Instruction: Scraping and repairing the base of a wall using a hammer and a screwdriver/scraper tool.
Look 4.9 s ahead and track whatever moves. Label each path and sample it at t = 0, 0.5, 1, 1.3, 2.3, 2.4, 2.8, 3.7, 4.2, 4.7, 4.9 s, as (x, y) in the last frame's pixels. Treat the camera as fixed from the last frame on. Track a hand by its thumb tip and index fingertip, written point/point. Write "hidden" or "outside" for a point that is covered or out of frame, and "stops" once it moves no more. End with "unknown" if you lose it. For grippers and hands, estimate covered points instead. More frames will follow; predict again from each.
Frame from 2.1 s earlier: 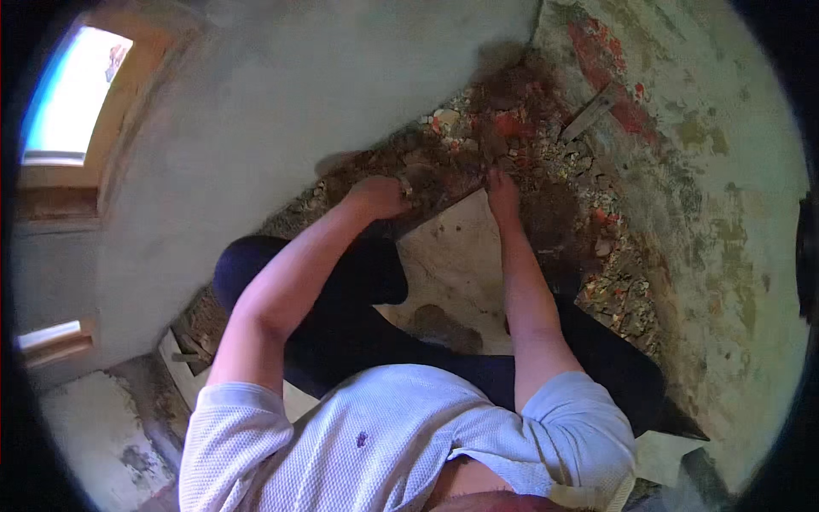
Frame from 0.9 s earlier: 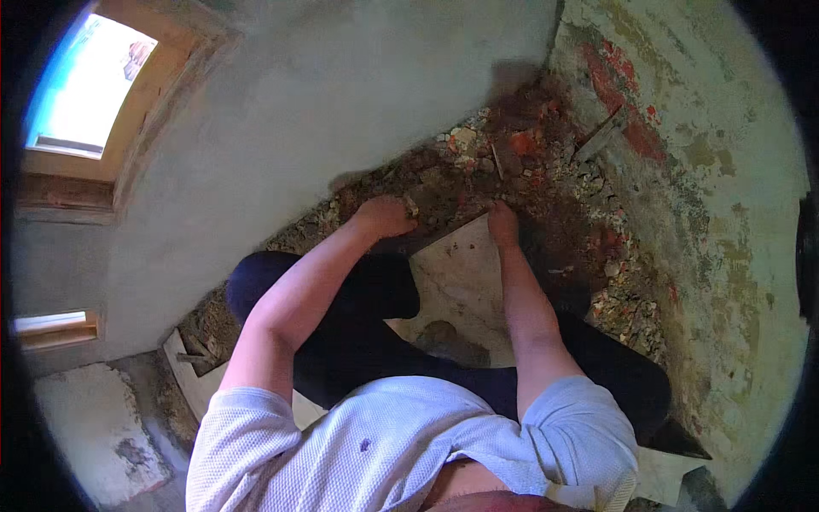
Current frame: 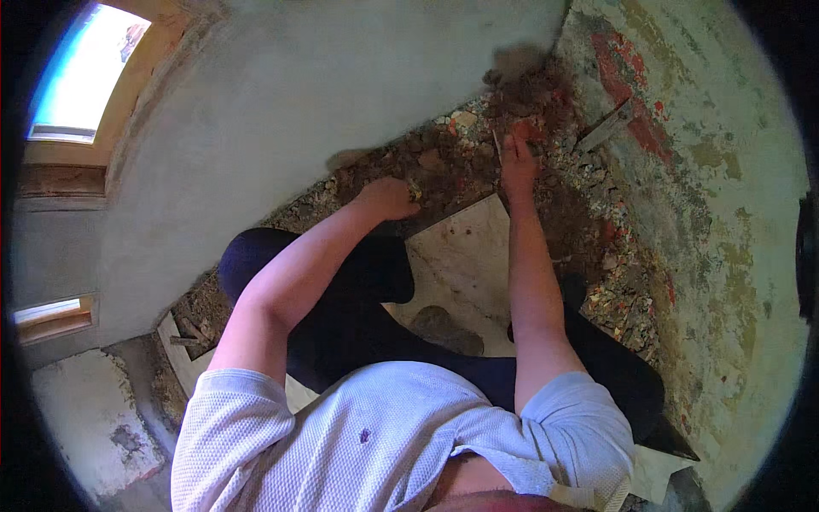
small metal hammer: (500, 102) (472, 169) (458, 201) (493, 122) (461, 191) (466, 203) (447, 127) (483, 192) (507, 168) (503, 137) (478, 190)
right hand: (509, 143)/(509, 139) (509, 178)/(512, 178) (501, 191)/(506, 189) (498, 152)/(502, 148) (488, 186)/(493, 181) (489, 199)/(494, 198) (468, 160)/(470, 149) (514, 202)/(516, 203) (527, 176)/(528, 173) (519, 156)/(519, 154) (516, 190)/(517, 191)

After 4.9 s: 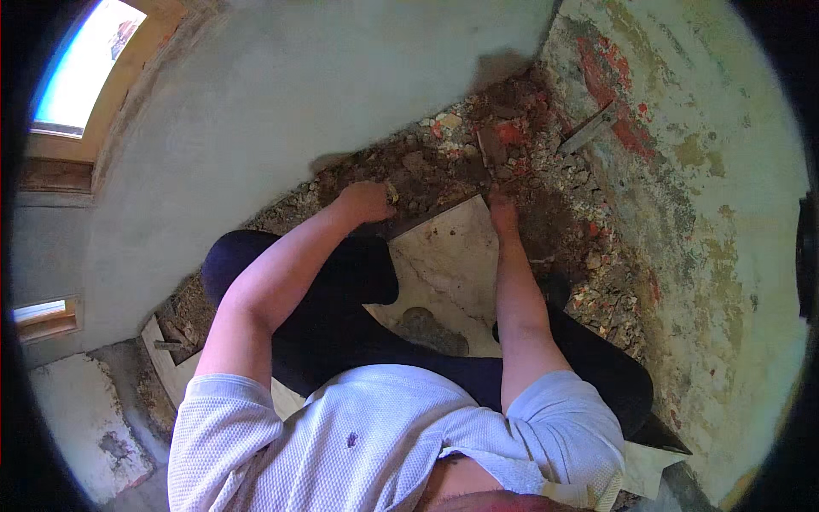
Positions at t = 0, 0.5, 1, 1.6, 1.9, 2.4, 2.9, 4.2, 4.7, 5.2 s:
small metal hammer: (463, 188) (493, 138) (483, 124) (479, 142) (491, 124) (495, 88) (475, 141) (473, 146) (464, 185) (497, 109)
right hand: (501, 189)/(502, 190) (502, 162)/(504, 160) (490, 149)/(493, 145) (491, 157)/(494, 156) (494, 154)/(498, 148) (499, 129)/(504, 123) (488, 159)/(491, 159) (490, 163)/(492, 162) (493, 185)/(497, 182) (491, 149)/(492, 141)

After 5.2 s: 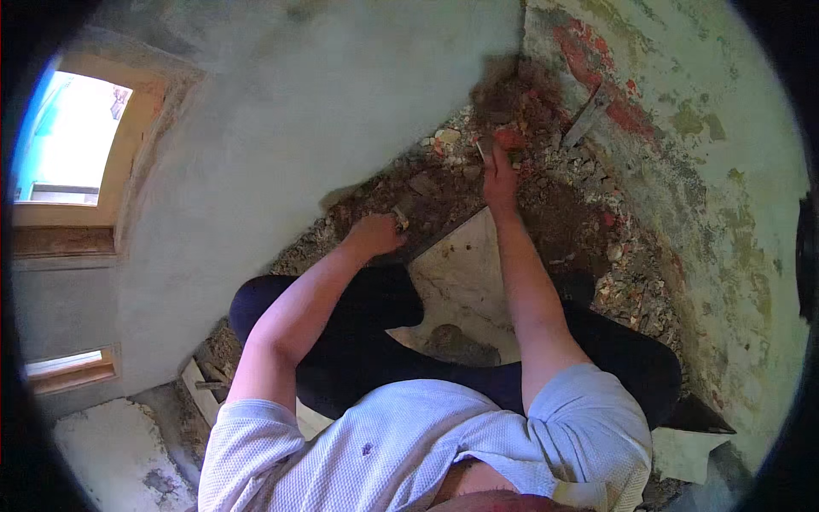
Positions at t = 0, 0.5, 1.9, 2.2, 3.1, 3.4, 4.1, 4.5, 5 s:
small metal hammer: (486, 119) (452, 98) (459, 92) (459, 208) (455, 158) (464, 112) (480, 116) (451, 166) (471, 207)
right hand: (488, 160)/(488, 152) (469, 141)/(471, 128) (471, 137)/(475, 126) (481, 189)/(486, 183) (475, 175)/(480, 167) (477, 153)/(481, 139) (487, 154)/(490, 145) (473, 183)/(477, 176) (495, 197)/(501, 193)

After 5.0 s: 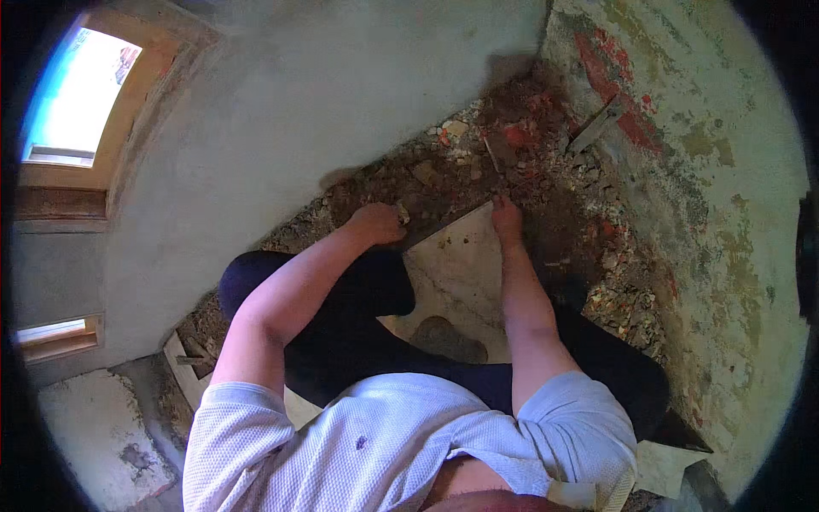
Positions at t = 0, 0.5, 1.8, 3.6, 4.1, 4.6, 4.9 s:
small metal hammer: (466, 201) (494, 108) (464, 97) (466, 191) (466, 199) (475, 124) (472, 182)
right hand: (491, 193)/(497, 190) (497, 150)/(502, 136) (482, 141)/(481, 129) (488, 192)/(494, 189) (493, 190)/(499, 187) (483, 160)/(487, 152) (494, 183)/(499, 182)

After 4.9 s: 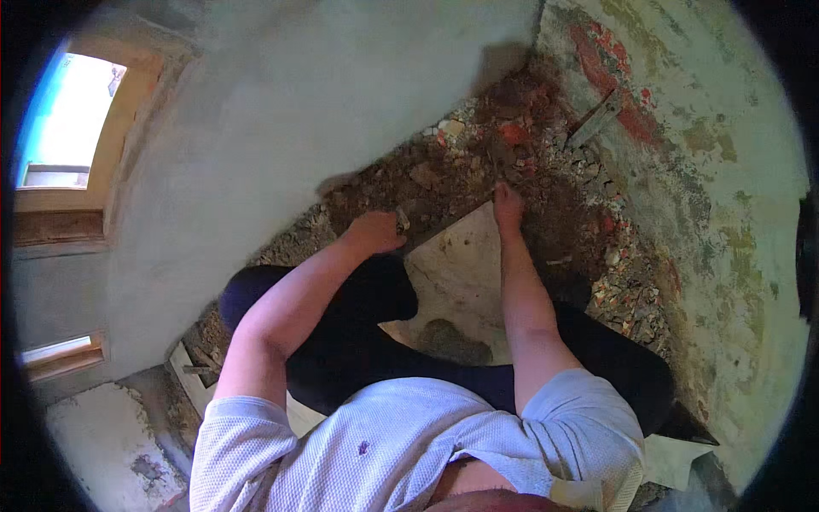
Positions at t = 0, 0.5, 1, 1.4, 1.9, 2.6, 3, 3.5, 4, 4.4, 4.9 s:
small metal hammer: (476, 183) (471, 204) (466, 122) (494, 134) (462, 193) (471, 195) (482, 144) (475, 144) (466, 165) (445, 212) (439, 135)
yellow-handled screwdriver/scraper: (403, 221) (406, 222) (398, 225) (402, 221) (397, 222) (402, 216) (397, 218) (397, 221) (386, 226) (383, 221) (379, 215)
left hand: (403, 240)/(389, 223) (405, 243)/(392, 226) (398, 243)/(386, 227) (399, 241)/(386, 227) (400, 239)/(388, 222) (401, 236)/(388, 218) (399, 239)/(384, 225) (397, 241)/(383, 230) (392, 244)/(381, 237) (387, 243)/(383, 235) (387, 228)/(384, 223)
right hand: (498, 183)/(503, 182) (494, 192)/(499, 189) (482, 159)/(483, 148) (496, 162)/(500, 157) (492, 191)/(496, 190) (489, 188)/(496, 185) (499, 163)/(501, 159) (489, 167)/(493, 162) (483, 181)/(490, 177) (477, 194)/(483, 189) (437, 159)/(442, 153)

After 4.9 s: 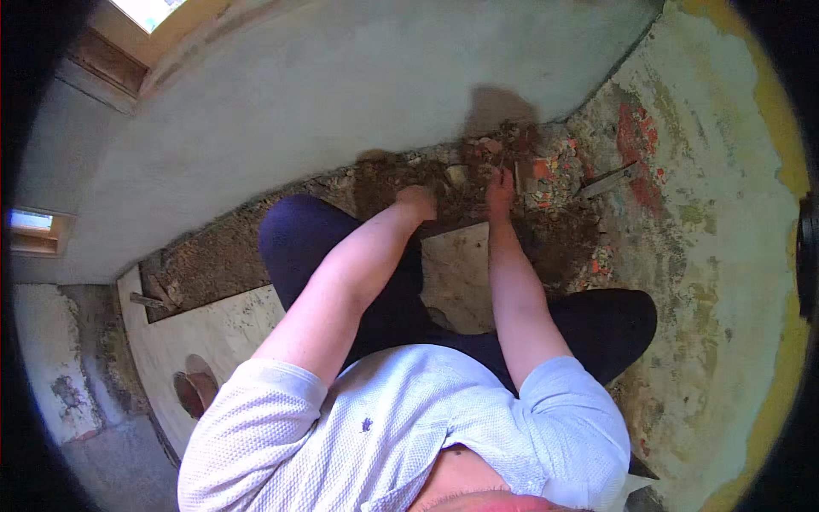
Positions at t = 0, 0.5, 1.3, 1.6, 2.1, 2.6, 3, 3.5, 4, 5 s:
small metal hammer: (502, 151) (483, 154) (505, 152) (480, 215) (488, 118) (499, 128) (465, 188) (504, 159) (527, 116) (471, 204)
yellow-handled screwdriver/scraper: (425, 196) (420, 191) (418, 216) (439, 227) (412, 213) (421, 220) (409, 211) (425, 218) stops
left hand: (427, 210)/(424, 206) (418, 203)/(412, 198) (421, 235)/(418, 228) (441, 240)/(438, 243) (421, 227)/(412, 233) (431, 230)/(422, 234) (407, 228)/(405, 220) (429, 233)/(427, 232) (425, 235)/(426, 234) (431, 239)/(429, 234)
right hand: (494, 169)/(496, 167) (483, 172)/(483, 174) (503, 176)/(504, 173) (494, 216)/(498, 217) (486, 157)/(489, 150) (496, 159)/(498, 156) (470, 194)/(472, 193) (497, 179)/(499, 174) (516, 149)/(516, 142) (480, 209)/(483, 208)

